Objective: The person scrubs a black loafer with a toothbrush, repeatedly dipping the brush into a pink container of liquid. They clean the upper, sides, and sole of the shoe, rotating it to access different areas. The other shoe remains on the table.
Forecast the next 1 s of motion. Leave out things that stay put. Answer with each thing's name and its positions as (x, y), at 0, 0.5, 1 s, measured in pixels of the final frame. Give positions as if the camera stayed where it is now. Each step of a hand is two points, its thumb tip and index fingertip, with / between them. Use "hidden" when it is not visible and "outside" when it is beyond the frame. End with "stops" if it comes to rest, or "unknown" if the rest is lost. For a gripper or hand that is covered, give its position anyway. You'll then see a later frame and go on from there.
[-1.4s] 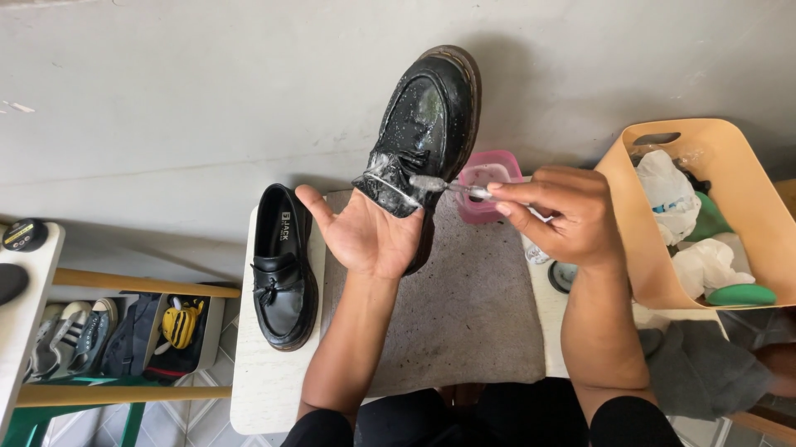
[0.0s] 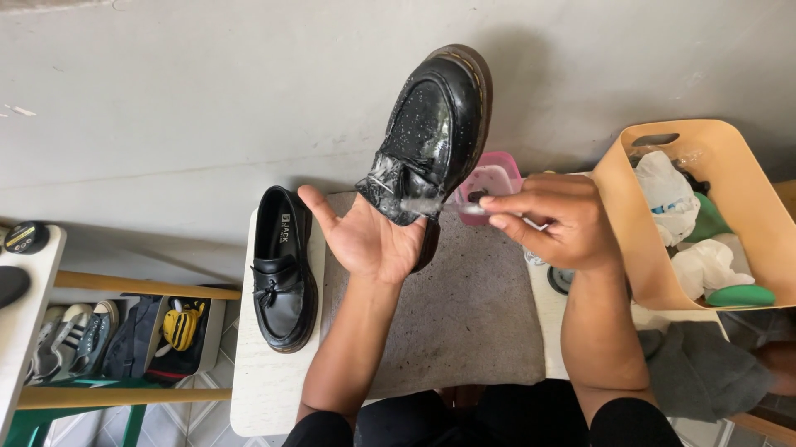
toothbrush: (461, 209) (466, 189) (462, 202)
left hand: (303, 196)/(388, 143) (303, 197)/(402, 127) (296, 202)/(394, 126)

